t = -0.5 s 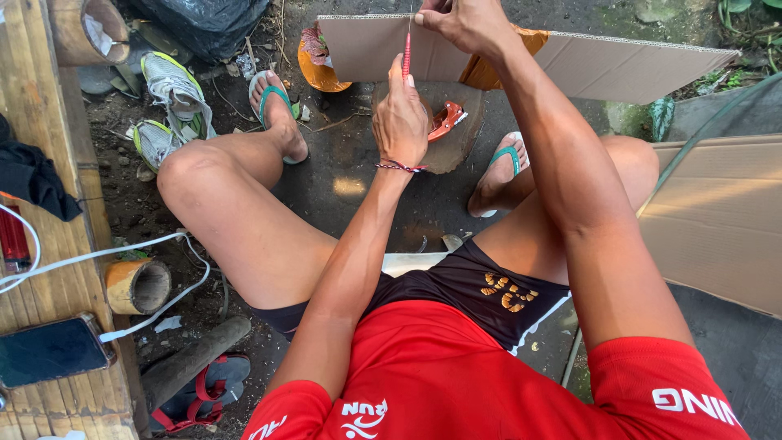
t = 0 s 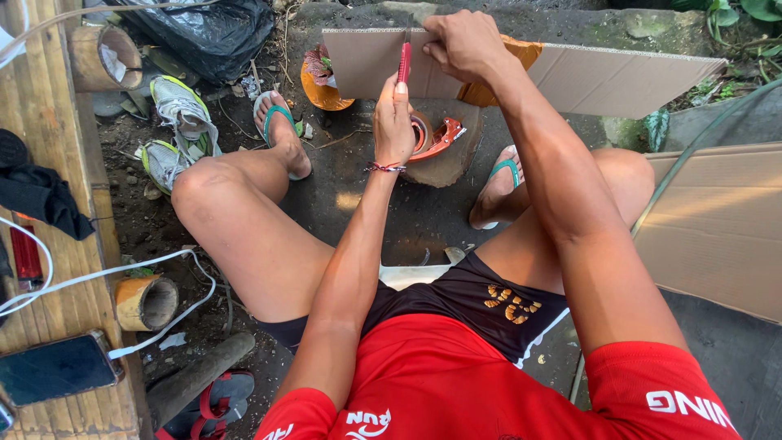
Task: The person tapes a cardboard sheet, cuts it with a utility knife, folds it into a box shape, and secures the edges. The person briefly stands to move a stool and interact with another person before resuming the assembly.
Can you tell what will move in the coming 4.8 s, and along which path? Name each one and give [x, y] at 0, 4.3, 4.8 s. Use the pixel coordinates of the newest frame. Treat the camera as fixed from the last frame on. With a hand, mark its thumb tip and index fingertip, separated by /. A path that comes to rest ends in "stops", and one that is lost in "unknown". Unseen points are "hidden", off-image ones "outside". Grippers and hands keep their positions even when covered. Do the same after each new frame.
red utility knife: [404, 61] [496, 28] [469, 63]
left hand: [401, 82]/[403, 67] [478, 61]/[487, 22] [451, 93]/[455, 68]

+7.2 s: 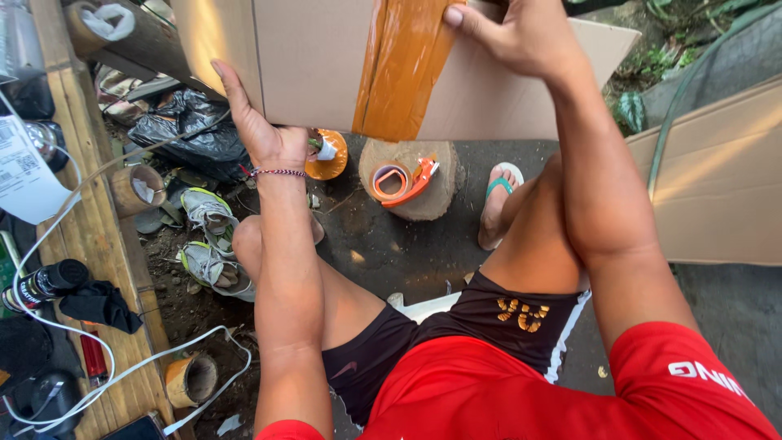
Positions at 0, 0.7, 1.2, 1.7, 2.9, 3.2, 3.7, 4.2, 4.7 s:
taped cardboard sheet: [403, 67] [392, 64] [394, 55] [369, 32] [369, 120] [382, 163] [400, 197] [401, 171] [371, 158]
red utility knife: hidden [242, 98] [242, 108] [204, 114] [206, 66] [229, 47] [302, 51] [261, 51] [247, 57]
left hand: [215, 70]/[246, 41] [208, 70]/[241, 64] [218, 86]/[243, 72] [194, 100]/[218, 84] [221, 55]/[246, 55] [242, 48]/[273, 54] [309, 61]/[332, 77] [274, 51]/[301, 56] [261, 58]/[286, 58]
right hand: [463, 17]/[474, 4] [434, 53]/[478, 28] [442, 36]/[474, 17] outside outside outside outside outside outside

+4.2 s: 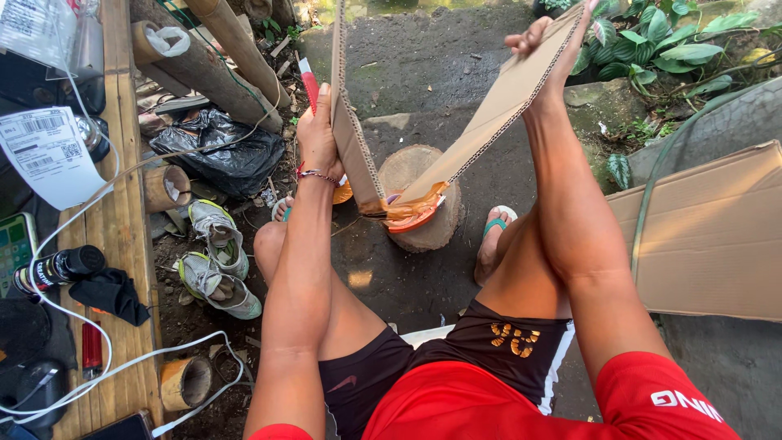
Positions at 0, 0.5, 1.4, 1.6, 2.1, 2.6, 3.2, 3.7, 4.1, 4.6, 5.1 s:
taped cardboard sheet: [409, 205] [383, 191] [397, 167] [385, 183] [387, 105] [387, 89] [385, 64] [385, 71] [388, 80] [389, 86] [389, 121]
red utility knife: [309, 86] [293, 90] [319, 100] [307, 99] [285, 111] [288, 91] [321, 103] [317, 97] [314, 98] [317, 95] [340, 119]
left hand: [320, 87]/[340, 95] [305, 92]/[325, 96] [328, 99]/[346, 103] [309, 95]/[330, 100] [281, 99]/[307, 89] [292, 71]/[322, 63] [335, 93]/[349, 82] [332, 87]/[350, 76] [331, 87]/[348, 76] [331, 87]/[353, 78] [328, 84]/[353, 95]
right hand: [599, 11]/[541, 38] [601, 23]/[547, 51] [538, 48]/[522, 71] [559, 47]/[535, 68] [632, 38]/[583, 48] [487, 96]/[493, 58] [460, 102]/[461, 89] [457, 114]/[456, 102] [455, 118]/[449, 98] [453, 131]/[442, 111] [466, 167]/[436, 162]

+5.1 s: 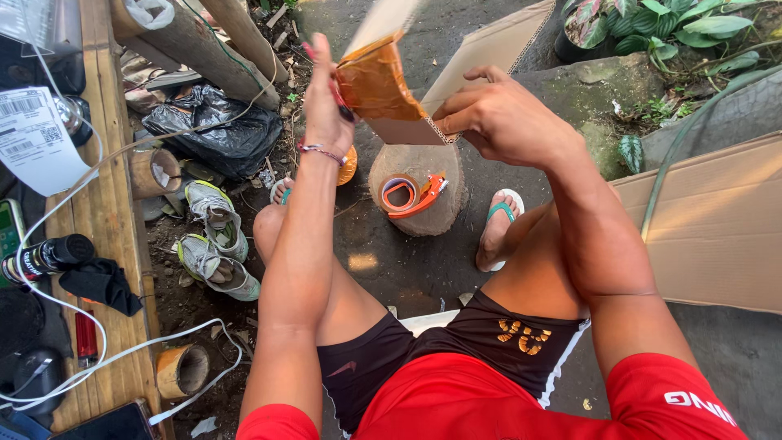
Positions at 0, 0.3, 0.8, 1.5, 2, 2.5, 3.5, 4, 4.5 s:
taped cardboard sheet: [385, 88] [365, 100] [396, 97] [419, 63] [398, 63] [403, 70] [421, 116] [410, 115] [407, 110]
red utility knife: [332, 86] [282, 52] [302, 60] [291, 45] [278, 47] [301, 56] [306, 67] [288, 65] [299, 65]
left hand: [318, 46]/[346, 59] [284, 42]/[319, 39] [307, 54]/[342, 52] [329, 49]/[318, 63] [316, 41]/[306, 57] [332, 55]/[325, 69] [340, 67]/[323, 81] [302, 51]/[303, 61] [316, 48]/[315, 72]
right hand: [466, 138]/[434, 133] [483, 100]/[457, 91] outside [495, 13]/outside [467, 64]/[431, 54] [459, 102]/[429, 93] [514, 33]/[522, 58] unknown

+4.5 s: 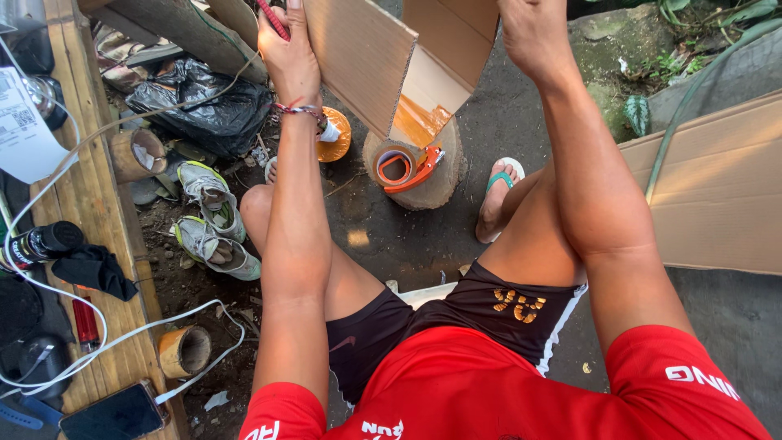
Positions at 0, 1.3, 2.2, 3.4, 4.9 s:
taped cardboard sheet: [397, 67] [446, 86] [417, 154] [416, 72] hidden
red utility knife: [274, 21] [238, 64] [192, 49] [346, 7] hidden
left hand: outside/[293, 27] [172, 44]/[226, 48] [255, 101]/[272, 80] [384, 56]/[373, 56] unknown
right hand: outside/[504, 7] outside [536, 135]/[531, 121] [478, 119]/[451, 18] unknown

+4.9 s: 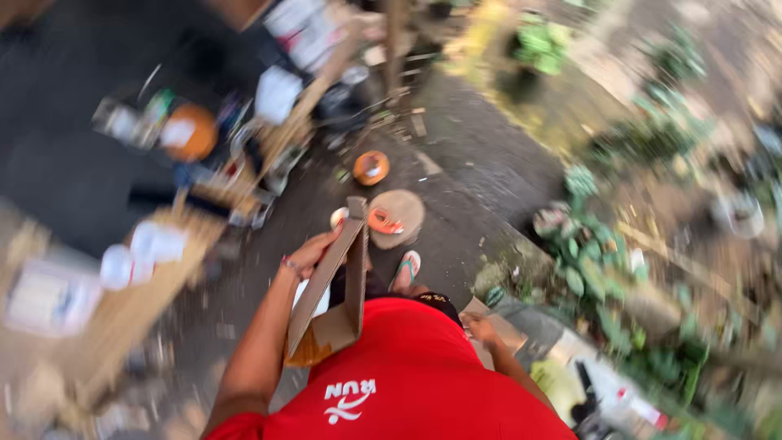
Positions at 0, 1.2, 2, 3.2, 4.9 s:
taped cardboard sheet: [328, 299] outside [138, 337] [207, 307] [245, 337]
white plastic stool: [308, 297] [308, 297] [308, 297] [308, 297] outside
pink and white box: [51, 293] [51, 293] [76, 325] [60, 290] [60, 290]
left hand: [339, 223]/[353, 234] outside/[112, 430] [107, 374]/[117, 356] [198, 339]/[205, 325] [276, 335]/[274, 341]
right hand: [449, 304]/[442, 301] [197, 297]/[202, 296] [73, 315]/[84, 312] [158, 333]/[151, 338] outside

